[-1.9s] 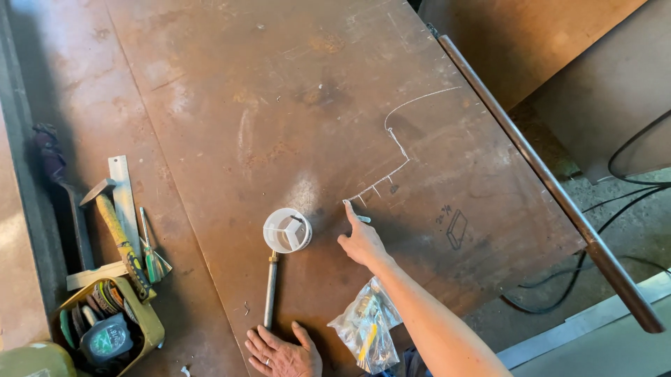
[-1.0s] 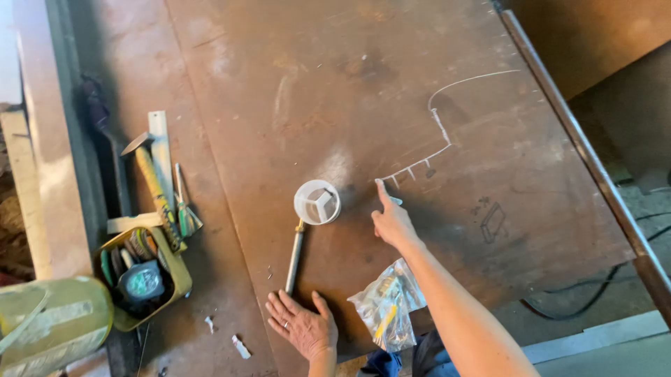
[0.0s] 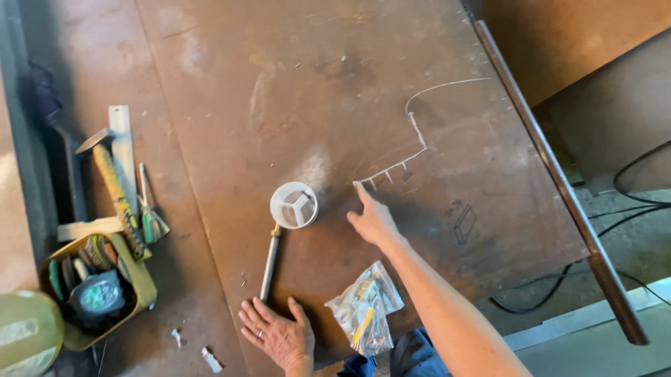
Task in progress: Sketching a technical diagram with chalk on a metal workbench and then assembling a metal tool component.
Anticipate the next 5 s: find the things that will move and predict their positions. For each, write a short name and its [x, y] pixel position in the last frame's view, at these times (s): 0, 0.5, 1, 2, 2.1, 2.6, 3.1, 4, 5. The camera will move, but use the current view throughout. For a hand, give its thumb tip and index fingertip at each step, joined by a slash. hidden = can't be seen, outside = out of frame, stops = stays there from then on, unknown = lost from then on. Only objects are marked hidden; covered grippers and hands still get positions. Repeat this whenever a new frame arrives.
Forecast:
left hand: [291, 300]/[252, 299] [292, 300]/[254, 303] [294, 307]/[253, 310] [272, 359]/[252, 353] outside outside outside outside outside
right hand: [356, 207]/[366, 176] [407, 126]/[418, 118] [436, 245]/[439, 244] [434, 226]/[437, 226] [429, 216]/[431, 217] [386, 238]/[387, 233] [434, 266]/[433, 266] [461, 376]/[456, 357] [458, 375]/[456, 366]

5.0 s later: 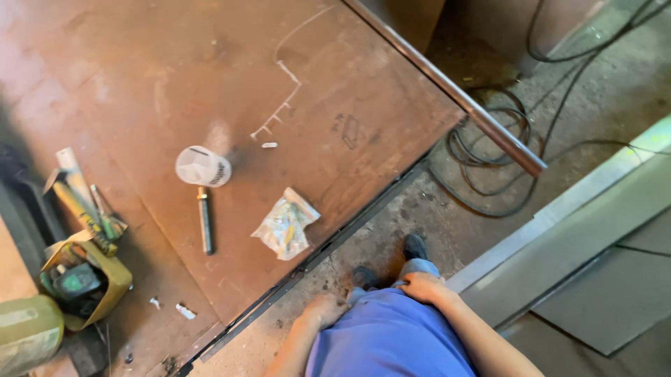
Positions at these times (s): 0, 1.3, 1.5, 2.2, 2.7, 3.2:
left hand: [350, 308]/[345, 305] [441, 189]/[436, 196] [438, 141]/[433, 141] [409, 106]/[380, 97] [403, 106]/[376, 96] [361, 44]/[337, 34]
right hand: [397, 288]/[402, 284] [508, 227]/[505, 234] [509, 195]/[505, 202] [459, 183]/[463, 189] [430, 159]/[431, 163] [404, 105]/[405, 111]

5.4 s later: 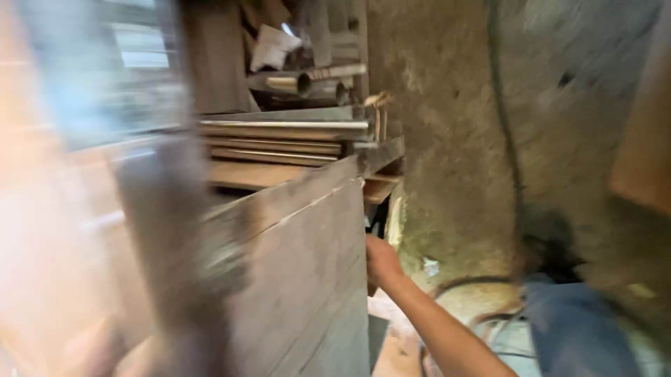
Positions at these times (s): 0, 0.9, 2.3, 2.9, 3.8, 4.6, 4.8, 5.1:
left hand: [272, 343]/[192, 319] outside outside outside outside outside outside outside
right hand: [360, 248]/[358, 237] outside outside outside outside outside outside outside

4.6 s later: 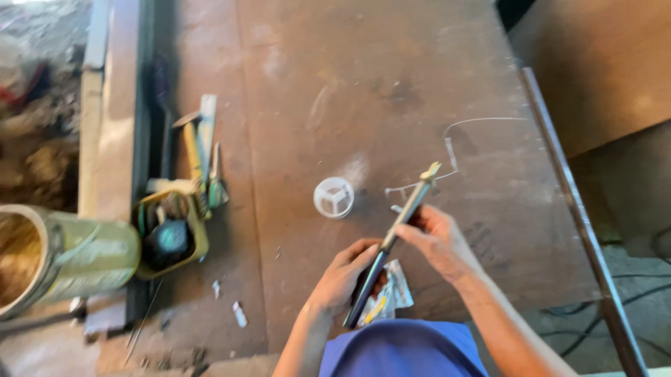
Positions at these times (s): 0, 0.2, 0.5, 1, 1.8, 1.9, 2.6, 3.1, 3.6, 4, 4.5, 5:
silver metal rod with brass bolt end: [409, 208] [404, 212] [405, 226] [407, 233] [396, 239] [397, 240] [396, 236] [395, 235] [389, 241] [376, 235] [367, 234] [373, 241]
dark steel tube sleeve: [365, 290] [359, 291] [356, 290] [354, 293] [359, 291] [360, 291] [368, 286] [369, 284] [361, 288] [354, 277] [348, 277] [351, 282]
left hand: [371, 248]/[386, 248] [373, 251]/[383, 257] [375, 258]/[382, 262] [373, 254]/[380, 262] [376, 248]/[381, 257] [377, 248]/[383, 255] [381, 239]/[389, 247] [382, 237]/[390, 245] [375, 242]/[381, 249] [365, 240]/[369, 248] [355, 239]/[361, 245] [359, 243]/[367, 249]
right hand: [402, 226]/[400, 221] [393, 238]/[392, 230] [404, 232]/[399, 222] [421, 214]/[410, 212] [407, 220]/[398, 224] [408, 222]/[398, 225] [411, 222]/[399, 224] [403, 229]/[395, 225] [397, 232]/[390, 230] [434, 196]/[424, 190] [409, 213]/[403, 194] [378, 234]/[369, 234]

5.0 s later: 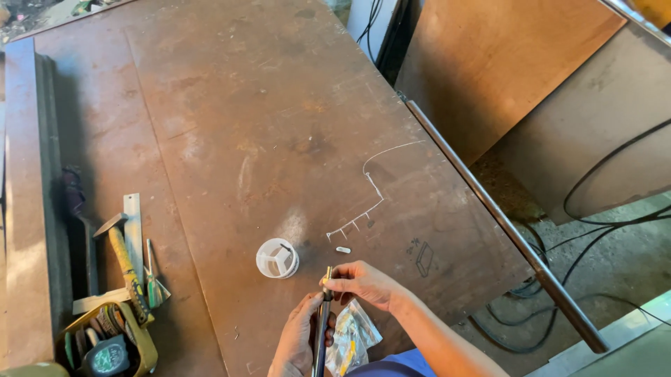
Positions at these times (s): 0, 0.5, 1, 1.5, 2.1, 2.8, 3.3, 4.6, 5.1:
right hand: [330, 281]/[324, 284] [327, 282]/[327, 284] [331, 287]/[328, 284] [333, 283]/[327, 281] [331, 282]/[327, 280] [330, 284]/[325, 275] [334, 285]/[323, 273] [339, 266]/[329, 267] [338, 265]/[330, 267]

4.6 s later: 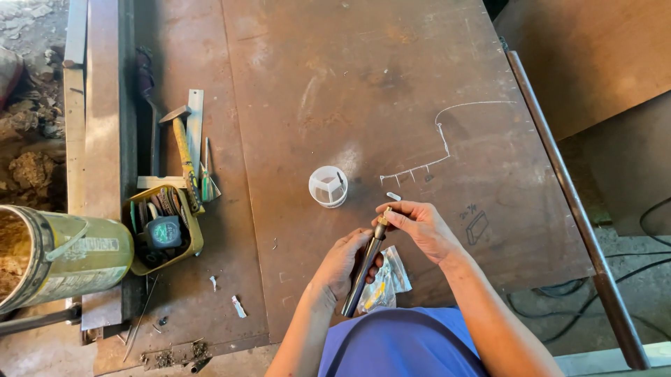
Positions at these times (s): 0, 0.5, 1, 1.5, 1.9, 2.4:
silver metal rod with brass bolt end: [381, 228] [378, 228] [377, 229] [376, 230] [375, 232] [354, 222]
dark steel tube sleeve: [362, 278] [360, 277] [360, 278] [358, 279] [357, 279] [284, 286]
left hand: [367, 230]/[377, 238] [362, 226]/[378, 237] [358, 223]/[378, 237] [364, 233]/[372, 241] [364, 233]/[373, 239] [295, 248]/[301, 248]

